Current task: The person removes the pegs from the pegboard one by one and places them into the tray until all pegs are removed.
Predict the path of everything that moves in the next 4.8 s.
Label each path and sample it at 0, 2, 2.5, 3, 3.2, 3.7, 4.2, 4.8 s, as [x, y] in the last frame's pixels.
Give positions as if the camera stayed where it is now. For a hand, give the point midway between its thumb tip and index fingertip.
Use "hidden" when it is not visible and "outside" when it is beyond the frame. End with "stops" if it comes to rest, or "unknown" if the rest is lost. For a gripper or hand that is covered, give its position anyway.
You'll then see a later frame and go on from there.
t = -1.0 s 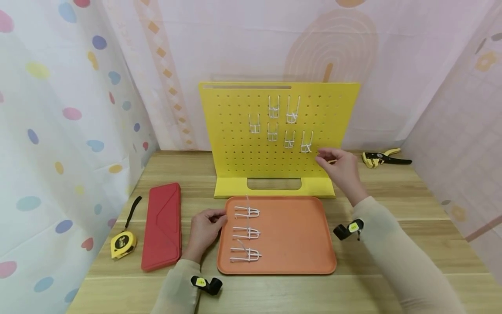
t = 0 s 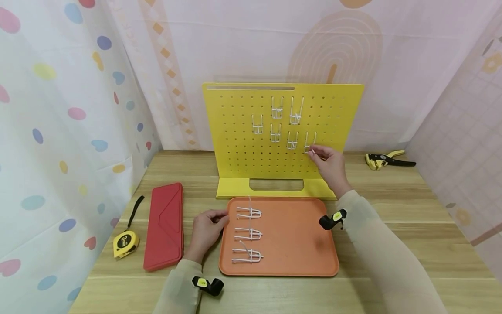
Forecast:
white double-prong peg: [310, 145] [302, 193] [288, 208] [284, 211] stops
right hand: [296, 150] [293, 187] [277, 202] [273, 204] stops

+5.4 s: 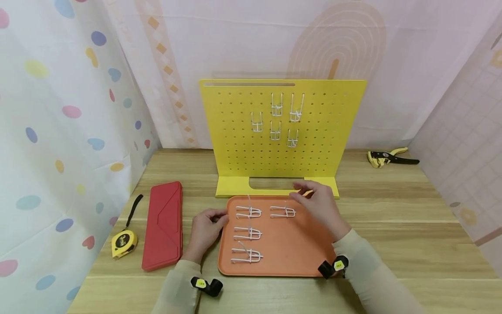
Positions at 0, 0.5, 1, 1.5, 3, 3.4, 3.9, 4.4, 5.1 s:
white double-prong peg: [293, 140] [293, 140] [292, 139] [293, 139] [294, 140] [303, 152] [311, 193] [291, 223] [281, 233]
right hand: [279, 189] [288, 157] [280, 146] [277, 145] [281, 146] [292, 159] [303, 196] [282, 217] [268, 226]

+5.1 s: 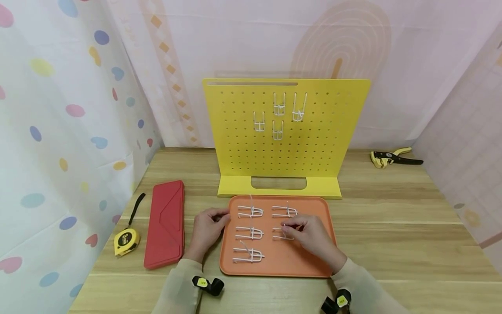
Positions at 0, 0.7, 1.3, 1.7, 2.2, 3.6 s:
right hand: [270, 226] [269, 227] [271, 224] [286, 200] [294, 141] [281, 115]

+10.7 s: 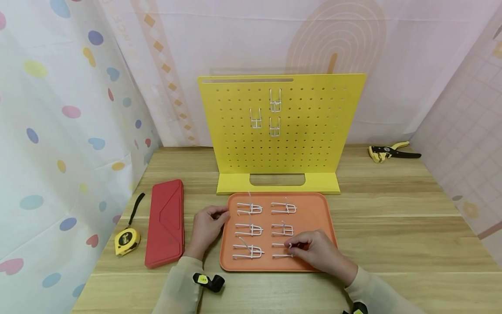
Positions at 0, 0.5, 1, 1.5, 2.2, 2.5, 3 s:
right hand: [274, 247] [274, 247] [285, 236] [303, 205] [292, 183] [281, 146] [264, 108]

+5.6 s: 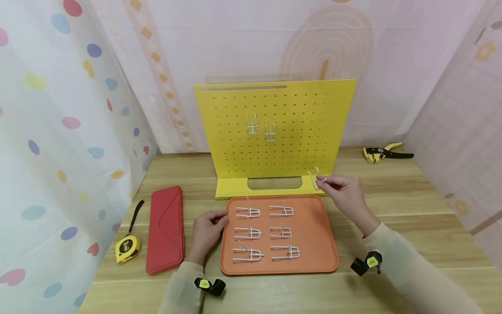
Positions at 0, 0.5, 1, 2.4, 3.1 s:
white double-prong peg: [316, 179] [313, 199] [309, 207] stops
right hand: [305, 181] [302, 197] [298, 203] [296, 204] [305, 186]

